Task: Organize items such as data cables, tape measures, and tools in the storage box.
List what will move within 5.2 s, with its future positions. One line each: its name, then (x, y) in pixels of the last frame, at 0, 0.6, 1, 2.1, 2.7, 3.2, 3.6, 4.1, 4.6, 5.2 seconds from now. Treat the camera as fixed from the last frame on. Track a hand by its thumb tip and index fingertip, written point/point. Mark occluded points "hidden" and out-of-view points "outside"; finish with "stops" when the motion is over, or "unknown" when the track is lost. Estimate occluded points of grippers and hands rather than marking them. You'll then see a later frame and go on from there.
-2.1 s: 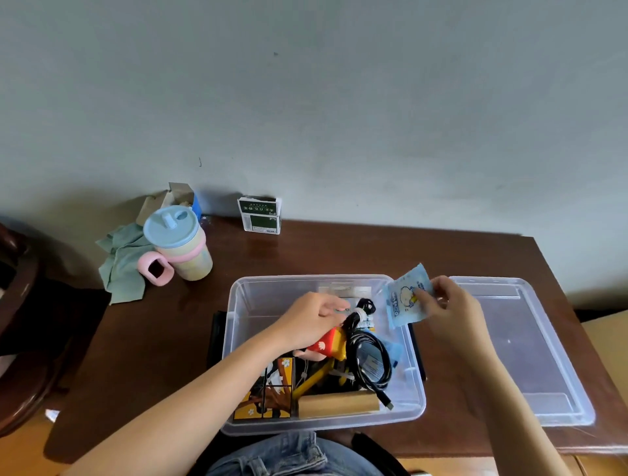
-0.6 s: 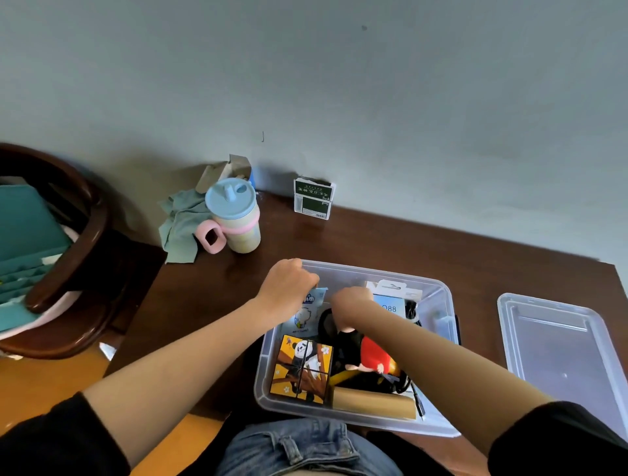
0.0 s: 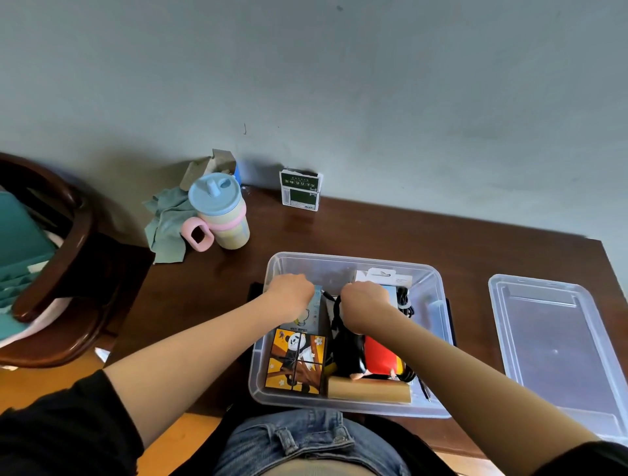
light blue wet wipe packet: (307, 315) (305, 300) (297, 315) (297, 315) (297, 315) (297, 315) hidden hidden hidden hidden
light blue wet wipe packet: (430, 354) (430, 354) (430, 354) (379, 310) (308, 280) (299, 292) (288, 308) (287, 307) (285, 306) (294, 320)
small black data cable: (336, 309) (345, 314) (338, 342) stops
left hand: (292, 290)/(297, 294) (310, 317)/(327, 311) (312, 310)/(314, 315) (367, 273)/(376, 269) (294, 261)/(292, 259) (267, 273)/(267, 265) (270, 278)/(270, 264) stops
right hand: (353, 305)/(352, 303) (358, 306)/(348, 299) (432, 297)/(421, 303) (364, 316)/(382, 321) (322, 289)/(325, 292) (325, 259)/(316, 260) (317, 295)/(316, 291) (313, 299)/(318, 300) (312, 303)/(318, 303) (330, 296)/(324, 301)

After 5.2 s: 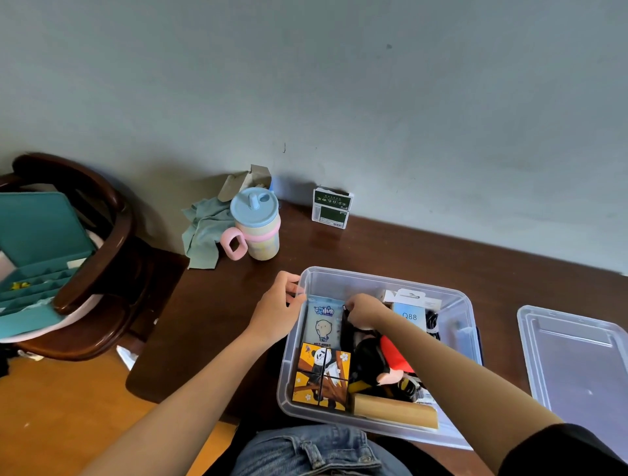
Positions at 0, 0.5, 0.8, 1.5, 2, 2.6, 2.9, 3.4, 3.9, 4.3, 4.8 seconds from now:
cartoon boy figurine with red shirt: (383, 358) (383, 358) (389, 356) (359, 285) (338, 309) (329, 308) stops
left hand: (303, 291)/(301, 280) (338, 299)/(345, 282) (368, 335)/(366, 332) (367, 301)/(362, 254) (339, 324)/(347, 285) (331, 305)/(333, 280) (336, 303)/(331, 280) (330, 306)/(332, 280) (334, 310)/(327, 286) (331, 311)/(334, 283) (341, 308)/(331, 281)
right hand: (356, 314)/(350, 318) (402, 357)/(400, 333) (409, 361)/(404, 342) (370, 310)/(366, 316) (353, 307)/(351, 293) (333, 295)/(338, 289) (331, 293)/(337, 284) (323, 305)/(332, 288) (323, 306)/(331, 287) (333, 300)/(336, 282) (341, 295)/(343, 284)

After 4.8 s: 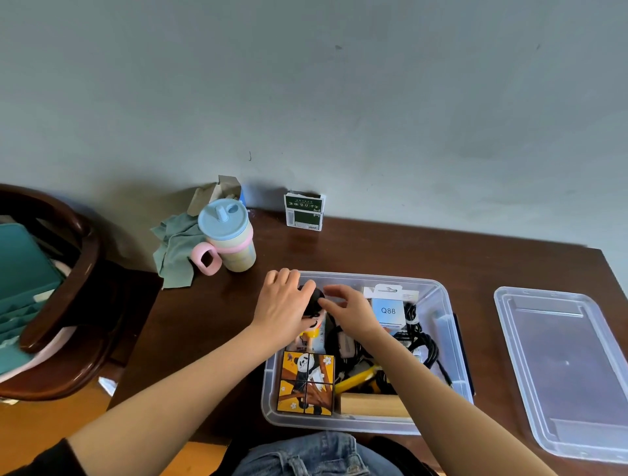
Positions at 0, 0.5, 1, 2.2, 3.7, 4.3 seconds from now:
small black data cable: (343, 352) (355, 334) (388, 333) (405, 334) stops
white mini fan: hidden hidden (361, 370) hidden (366, 343) (326, 326)
left hand: (321, 311)/(309, 285) (328, 336)/(337, 341) (334, 321)/(344, 322) (356, 361)/(341, 358) (372, 336)/(349, 342) (325, 318)/(321, 326)
right hand: (320, 298)/(322, 287) (351, 337)/(367, 349) (399, 342)/(398, 344) (394, 362)/(392, 365) (395, 364)/(395, 367) (385, 350)/(372, 350)

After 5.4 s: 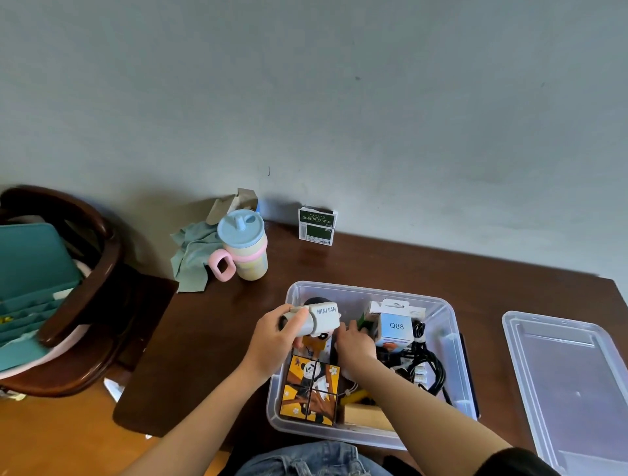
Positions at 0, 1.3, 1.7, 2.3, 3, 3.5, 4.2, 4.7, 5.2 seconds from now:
white mini fan: (313, 319) (353, 331) (358, 327) (359, 317) (355, 318) (355, 319) (356, 323) (353, 318) (353, 318)
white power bank with strap: (398, 367) (398, 367) (398, 367) (398, 367) (424, 378) (416, 384) (446, 392) (359, 320) (315, 309)
left hand: (304, 311)/(311, 323) (348, 333)/(353, 339) (350, 327)/(351, 306) (350, 316)/(359, 309) (359, 312)/(350, 302) (352, 311)/(347, 306) (367, 327)/(369, 316) (342, 317)/(341, 309) (320, 311)/(319, 301)
right hand: (351, 364)/(343, 327) (376, 326)/(369, 308) (370, 341)/(372, 327) (398, 360)/(392, 351) (402, 378)/(395, 361) (394, 376)/(389, 355) (407, 376)/(410, 361) (366, 325)/(374, 304) (340, 321)/(359, 310)

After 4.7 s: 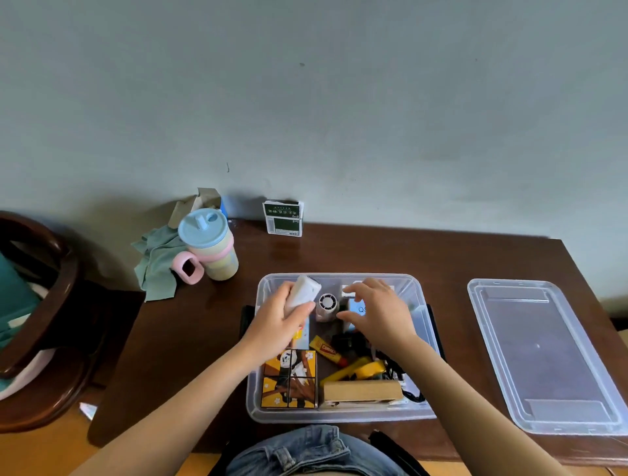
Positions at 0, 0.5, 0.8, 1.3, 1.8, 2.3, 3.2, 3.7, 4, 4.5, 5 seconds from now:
white power bank with strap: (302, 294) (280, 296) (280, 298) (279, 297) (276, 298) (287, 301) (335, 330) (332, 348) (343, 332) (333, 319) (327, 333)
yellow glue tube: (328, 350) (328, 350) (328, 350) (328, 350) (328, 358) (328, 366) stops
left hand: (311, 302)/(310, 295) (290, 300)/(289, 290) (290, 302)/(288, 291) (290, 302)/(288, 292) (285, 298)/(283, 291) (294, 313)/(292, 292) (320, 337)/(326, 310) (328, 326)/(334, 305) (334, 347)/(337, 319) (325, 313)/(334, 311) (327, 312)/(338, 320)
right hand: (336, 308)/(343, 287) (313, 308)/(332, 295) (315, 303)/(329, 293) (318, 316)/(322, 319) (325, 358)/(317, 335) (337, 364)/(336, 370) (347, 345)/(349, 331) (323, 359)/(325, 345) (339, 337)/(345, 325) (352, 321)/(344, 315) (321, 344)/(310, 324)

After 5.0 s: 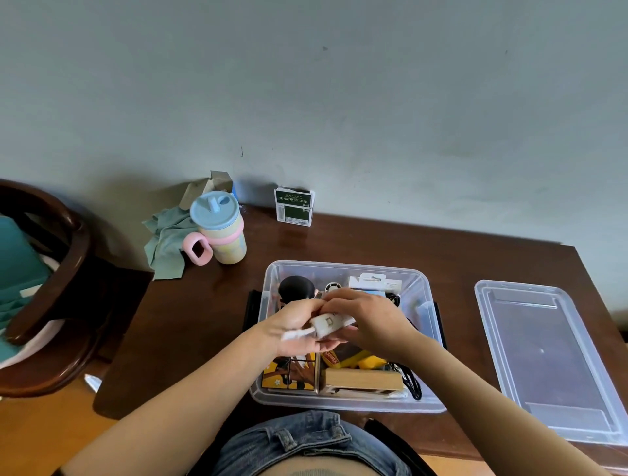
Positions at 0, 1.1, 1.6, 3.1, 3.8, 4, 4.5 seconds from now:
white power bank with strap: (333, 322) (323, 313) (320, 313) (331, 315) stops
round black gadget: hidden hidden hidden (327, 335) (332, 337) (349, 346) (372, 338)
left hand: (334, 302)/(345, 310) (298, 294)/(311, 282) (293, 301)/(306, 288) (292, 305)/(305, 289) (293, 304)/(306, 289) (293, 308)/(306, 291) (313, 308)/(320, 304)
right hand: (327, 332)/(316, 312) (338, 314)/(337, 307) (337, 319)/(334, 313) (342, 335)/(335, 335) (325, 345)/(344, 342) (346, 350)/(372, 351) (389, 356)/(388, 357)

